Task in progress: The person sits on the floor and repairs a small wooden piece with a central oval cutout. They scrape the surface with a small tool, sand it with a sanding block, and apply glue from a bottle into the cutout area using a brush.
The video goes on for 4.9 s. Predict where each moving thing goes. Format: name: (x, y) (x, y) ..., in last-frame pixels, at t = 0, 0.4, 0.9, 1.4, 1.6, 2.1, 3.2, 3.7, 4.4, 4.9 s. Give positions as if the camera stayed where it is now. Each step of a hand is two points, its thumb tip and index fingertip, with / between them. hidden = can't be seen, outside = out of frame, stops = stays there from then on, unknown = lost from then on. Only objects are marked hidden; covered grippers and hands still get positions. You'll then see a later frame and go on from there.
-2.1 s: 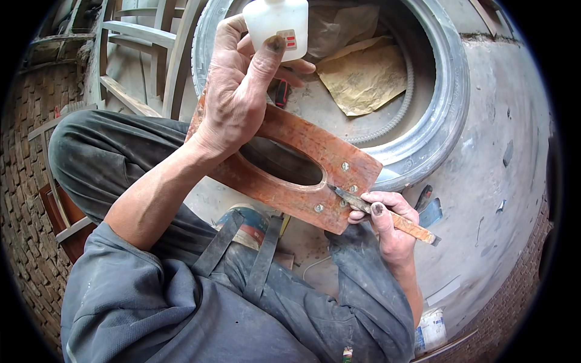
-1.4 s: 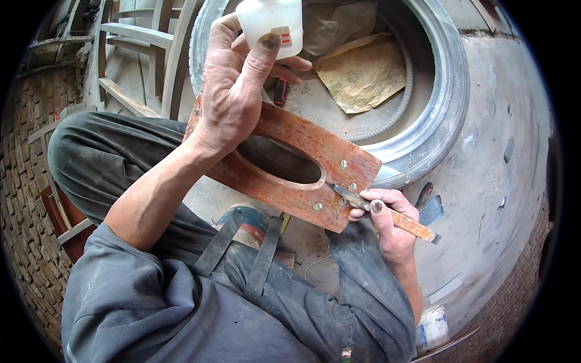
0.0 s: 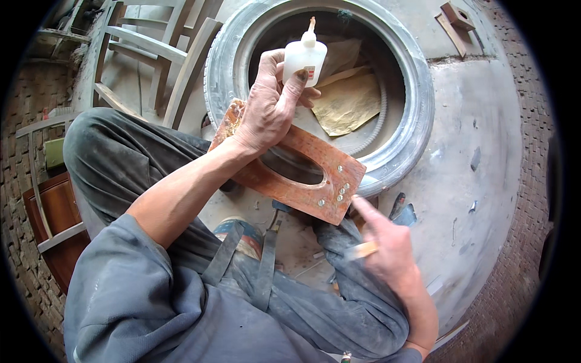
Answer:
white plastic glue bottle: (305, 61) (305, 61) (304, 60) (303, 61) (307, 63) (315, 70) stops
metal scraper with orange handle: (363, 250) (290, 240) (286, 216) (330, 241) (353, 254) (321, 253) (307, 248) stops
left hand: (306, 73)/(300, 60) (307, 73)/(302, 59) (307, 75)/(302, 59) (306, 74)/(301, 60) (310, 76)/(305, 61) (317, 83)/(313, 66) (316, 82)/(311, 65) unknown
right hand: (369, 234)/(362, 196) (311, 235)/(320, 189) (305, 229)/(333, 182) (299, 223)/(308, 200) (385, 233)/(335, 225) (312, 220)/(330, 208) (299, 218)/(314, 208) (298, 219)/(314, 207) (296, 218)/(314, 206) (295, 215)/(315, 204)

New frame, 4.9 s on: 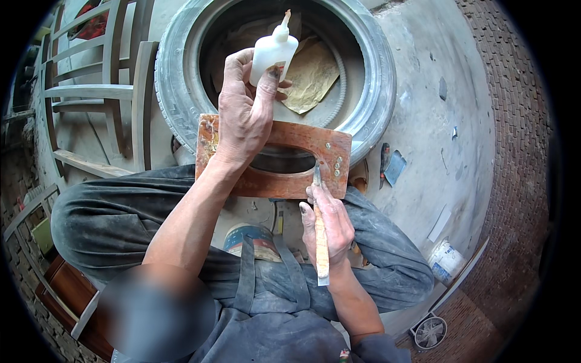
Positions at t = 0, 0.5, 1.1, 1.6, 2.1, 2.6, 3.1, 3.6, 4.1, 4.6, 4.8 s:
white plastic glue bottle: (273, 57) (273, 57) (292, 68) (329, 96) (378, 154) (372, 153) (381, 155) stops
metal scraper with orange handle: (320, 228) (320, 229) (397, 199) (358, 89) (382, 156) (376, 155) (391, 160) (387, 211) (342, 358) (460, 207) (469, 177)
wooden box with oval cutout: (275, 159) (275, 159) (276, 160) (274, 156) (264, 158) (264, 156) (264, 152) (274, 151) (279, 164) stops
cigarette with green band: (344, 357) (344, 357) (344, 357) (344, 357) (344, 357) (344, 357) (344, 357) (344, 357) outside (462, 228) (472, 155)
left hand: (279, 69)/(266, 54) (278, 69)/(267, 53) (291, 82)/(283, 64) (302, 119)/(303, 87) (296, 122)/(279, 126) (294, 122)/(283, 119) (300, 128)/(286, 127) (266, 125)/(254, 117) (242, 151)/(236, 127) (266, 180)/(267, 164) (286, 219)/(286, 207)
right hand: (300, 205)/(315, 187) (298, 206)/(315, 189) (392, 142)/(396, 118) (342, 107)/(350, 86) (379, 156)/(384, 155) (371, 154)/(377, 154) (388, 163)/(385, 165) (394, 304)/(385, 287) outside (452, 237)/(454, 221) (463, 166)/(466, 160)

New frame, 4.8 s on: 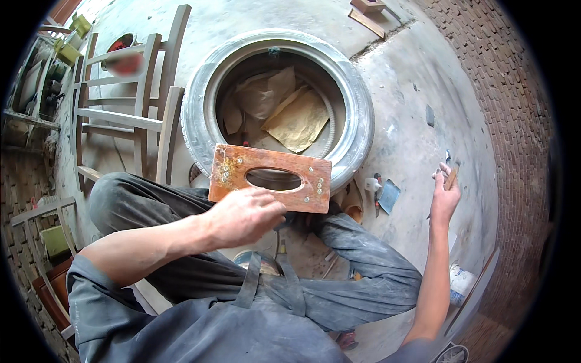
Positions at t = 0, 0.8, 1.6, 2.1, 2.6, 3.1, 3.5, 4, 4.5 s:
metal scraper with orange handle: (449, 181) (379, 204) (334, 199) (333, 198) (335, 199) (326, 198) (334, 199) (333, 199) (362, 231)
cigarette with green band: (447, 160) (358, 195) (316, 190) (315, 190) (316, 190) (313, 190) (316, 189) (316, 190) (335, 217)
left hand: (278, 223)/(278, 213) (278, 254)/(283, 243) (270, 215)/(278, 194) (271, 215)/(278, 194) (270, 216)/(279, 195) (271, 215)/(279, 194) (271, 216)/(280, 194) (270, 216)/(279, 195) (259, 209)/(273, 190)
right hand: (440, 173)/(444, 167) (358, 193)/(363, 188) (318, 197)/(320, 192) (318, 195)/(319, 190) (318, 195)/(319, 191) (314, 197)/(316, 192) (317, 195)/(319, 191) (317, 196)/(320, 192) (347, 223)/(342, 211)

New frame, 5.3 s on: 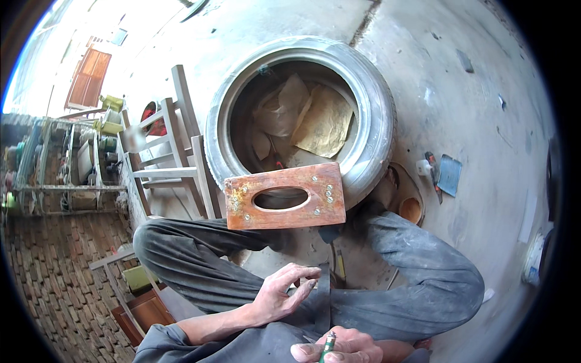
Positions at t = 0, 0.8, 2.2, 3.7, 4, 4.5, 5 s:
metal scraper with orange handle: hidden (496, 252) (477, 118) (445, 126) (452, 136) (446, 143) (452, 159)
cigarette with green band: (328, 346) outside (101, 189) hidden (202, 140) (208, 139) hidden
left hand: (312, 284)/(317, 270) outside (100, 216)/(109, 194) (132, 123)/(135, 123) (197, 141)/(197, 138) (205, 143)/(205, 141) (183, 118)/(185, 128)
right hand: outside (479, 226)/(470, 186) (453, 109)/(442, 96) (425, 141)/(424, 143) (427, 143)/(427, 155) (418, 141)/(416, 150) (444, 158)/(437, 146)

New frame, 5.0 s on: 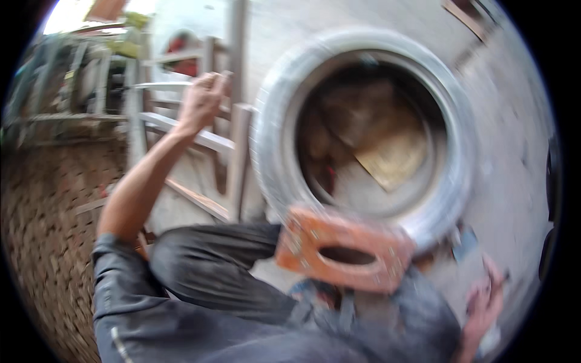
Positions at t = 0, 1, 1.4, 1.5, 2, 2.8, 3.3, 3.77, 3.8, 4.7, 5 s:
metal scraper with orange handle: (488, 289) (397, 271) (397, 268) (397, 267) (396, 270) (395, 267) (397, 273) (392, 266) (392, 269) (392, 281) (395, 273)
wooden box with oval cutout: (345, 252) (348, 241) (348, 242) (347, 242) (347, 242) (347, 242) (347, 241) (346, 241) (347, 241) (341, 278) (345, 263)
left hand: (233, 77)/(231, 90) (344, 216)/(352, 206) (345, 215)/(353, 207) (345, 215)/(353, 207) (345, 216)/(353, 207) (346, 216)/(353, 208) (347, 215)/(353, 207) (346, 215)/(354, 206) (347, 216)/(354, 207) (378, 244)/(375, 247) (369, 250)/(374, 211)
right hand: (486, 287)/(486, 266) (390, 276)/(388, 262) (391, 272)/(386, 258) (391, 272)/(386, 257) (393, 276)/(386, 260) (391, 275)/(385, 258) (391, 277)/(389, 262) (389, 276)/(391, 262) (390, 276)/(392, 262) (391, 290)/(386, 278) (390, 282)/(392, 269)

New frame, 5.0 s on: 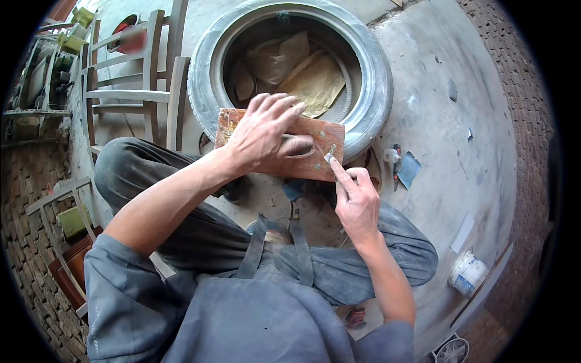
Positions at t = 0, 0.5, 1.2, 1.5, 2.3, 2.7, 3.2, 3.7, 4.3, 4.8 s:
left hand: (304, 141)/(299, 104) (303, 153)/(302, 111) (292, 142)/(302, 113) stops
right hand: (337, 183)/(333, 162) (334, 178)/(325, 155) stops

